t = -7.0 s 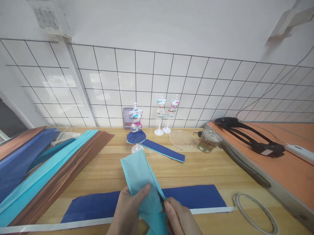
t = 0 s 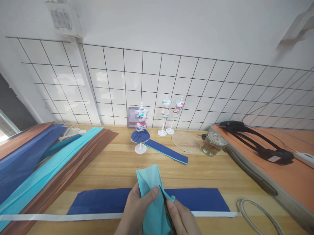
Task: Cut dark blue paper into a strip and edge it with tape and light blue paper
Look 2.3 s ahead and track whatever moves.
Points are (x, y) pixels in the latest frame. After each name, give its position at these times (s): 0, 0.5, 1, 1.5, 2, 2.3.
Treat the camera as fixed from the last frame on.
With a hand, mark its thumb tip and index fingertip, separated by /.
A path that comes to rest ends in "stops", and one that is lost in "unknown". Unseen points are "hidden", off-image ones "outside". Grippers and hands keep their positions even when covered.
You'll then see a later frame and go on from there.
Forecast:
wide light blue paper sheet: (155, 204) (152, 203) (148, 202) (161, 210) (161, 213) (158, 212)
left hand: (160, 186)/(156, 185) (155, 182)/(153, 180) (153, 179)/(151, 175) (166, 195)/(166, 191) (171, 201)/(172, 193) (166, 194)/(168, 194)

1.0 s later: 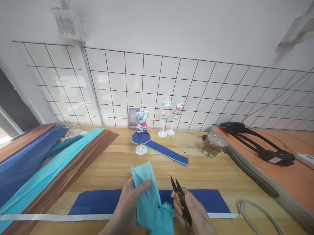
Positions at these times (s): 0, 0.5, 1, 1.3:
wide light blue paper sheet: (149, 202) (161, 210) (162, 214) (159, 212)
left hand: (153, 179)/(152, 176) (166, 196)/(166, 191) (172, 201)/(172, 194) (166, 194)/(168, 194)

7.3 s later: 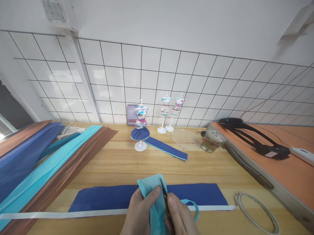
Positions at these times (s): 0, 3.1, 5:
wide light blue paper sheet: (156, 202) (145, 193) hidden
narrow light blue paper strip: (194, 206) (159, 191) (154, 180)
black and yellow thread snips: hidden (180, 203) (195, 171)
left hand: (159, 185)/(158, 193) (146, 170)/(149, 170) unknown

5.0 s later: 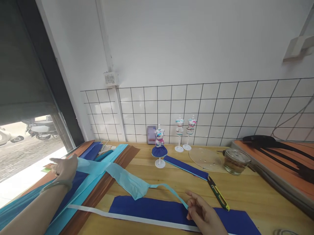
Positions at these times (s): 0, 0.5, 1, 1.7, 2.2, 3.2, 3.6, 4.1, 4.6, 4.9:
narrow light blue paper strip: (174, 193) (187, 202) (191, 197) (158, 216) outside outside outside outside outside outside
right hand: (188, 205)/(184, 193) (194, 203)/(190, 193) (209, 196)/(205, 184) (205, 206)/(197, 192) (242, 212)/(234, 200) outside outside outside outside outside

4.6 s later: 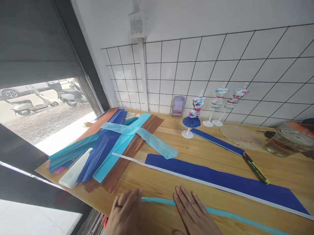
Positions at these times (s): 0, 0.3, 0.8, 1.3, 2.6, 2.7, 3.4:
narrow light blue paper strip: (207, 210) (187, 207) (186, 205) (212, 210) (175, 170) stops
left hand: (135, 207)/(143, 193) (128, 196)/(132, 193) (126, 197)/(130, 201) (140, 184)/(148, 187) (171, 167)/(174, 170) (171, 168)/(174, 171) (180, 173)/(174, 173)
right hand: (174, 227)/(172, 195) (175, 224)/(172, 195) (172, 221)/(172, 194) (151, 188)/(149, 194) (180, 168)/(177, 178) (179, 167)/(180, 182) (179, 174)/(179, 184)

